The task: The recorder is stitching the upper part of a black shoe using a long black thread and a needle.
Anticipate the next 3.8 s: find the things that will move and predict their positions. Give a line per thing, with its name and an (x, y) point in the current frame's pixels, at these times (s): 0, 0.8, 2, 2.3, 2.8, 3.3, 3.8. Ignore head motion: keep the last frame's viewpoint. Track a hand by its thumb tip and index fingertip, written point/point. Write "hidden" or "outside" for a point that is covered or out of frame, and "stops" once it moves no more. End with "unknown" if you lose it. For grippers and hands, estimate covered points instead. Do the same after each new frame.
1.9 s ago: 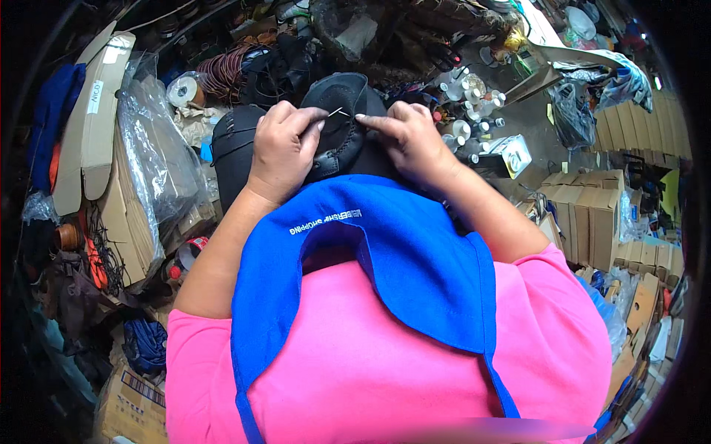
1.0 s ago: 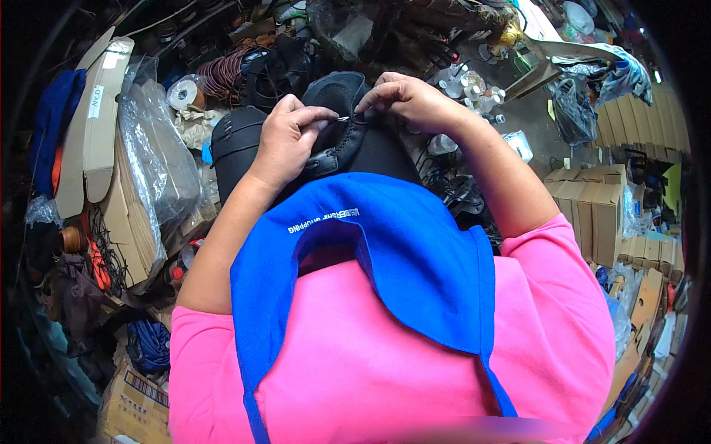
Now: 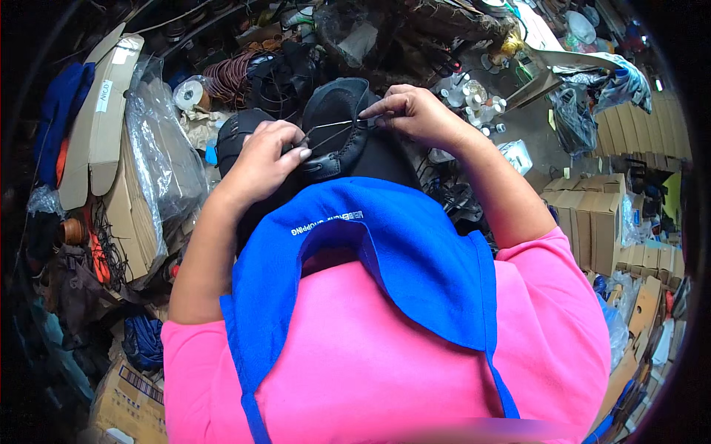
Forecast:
metal sewing needle: (331, 124) (338, 123) (357, 120) (374, 114) (376, 112) (385, 111) (393, 111)
long black thread: (325, 140) (235, 135) (238, 134) (375, 130) (376, 131) (243, 132) (330, 122)
left hand: (301, 157)/(295, 147) (321, 130)/(321, 120) (327, 131)/(326, 125) (338, 123)/(338, 116) (338, 124)/(337, 118) (335, 124)/(332, 118) (266, 138)/(270, 131)
right hand: (381, 126)/(363, 114) (387, 121)/(363, 112) (374, 121)/(378, 110) (402, 120)/(405, 121) (392, 132)/(395, 131) (384, 119)/(376, 113) (410, 117)/(409, 113)

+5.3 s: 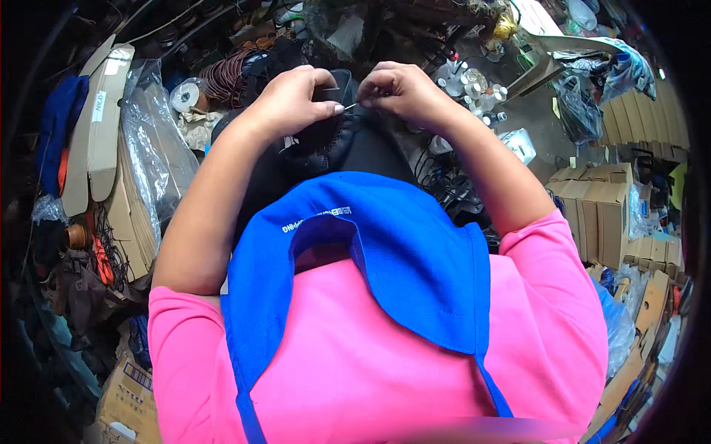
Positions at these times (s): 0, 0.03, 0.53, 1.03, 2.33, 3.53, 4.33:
black shoe: (325, 124) (326, 124) (324, 126) (325, 124) (312, 123) (344, 102) (397, 130)
metal sewing needle: (330, 89) (330, 88) hidden hidden hidden hidden (445, 167)
long black thread: hidden hidden hidden hidden (305, 118) (249, 139) (280, 121)
left hand: (334, 107)/(330, 88) (335, 110)/(330, 94) (338, 115)/(342, 108) (328, 128)/(346, 110) (209, 89)/(218, 117) (324, 146)/(326, 127) (359, 164)/(374, 146)
right hand: (371, 104)/(366, 98) (369, 103)/(364, 97) (361, 114)/(357, 107) (362, 130)/(359, 125) (425, 68)/(431, 98) (366, 91)/(381, 98) (438, 138)/(457, 158)

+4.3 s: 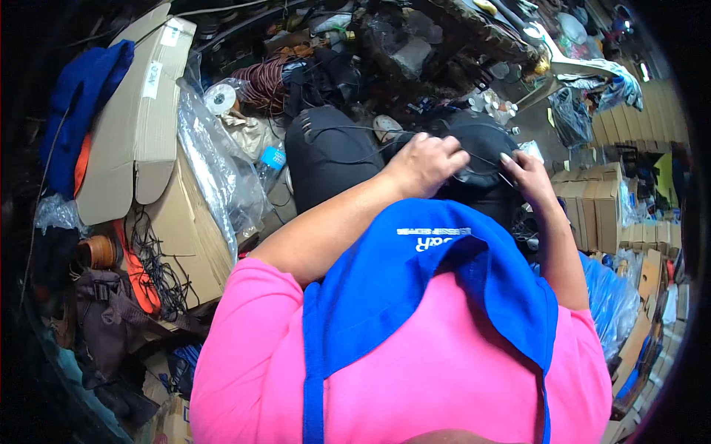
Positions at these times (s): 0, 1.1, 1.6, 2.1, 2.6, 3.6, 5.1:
black shoe: (480, 149) (470, 152) (465, 153) (467, 159) (469, 154) stops
metal sewing needle: (505, 180) hidden hidden hidden (483, 156) (476, 155) hidden
long black thread: (361, 129) hidden hidden hidden hidden hidden (414, 138)
left hand: (447, 175)/(461, 160) (429, 181)/(443, 162) (441, 171)/(446, 146) (474, 149)/(473, 133) (471, 148)/(474, 143) (467, 154)/(476, 147) (378, 104)/(390, 97)
right hand: (502, 157)/(514, 172) (470, 147)/(479, 156) (465, 140)/(470, 143) (485, 172)/(497, 174) (498, 164)/(491, 156) (488, 165)/(480, 156) (481, 159)/(483, 149)

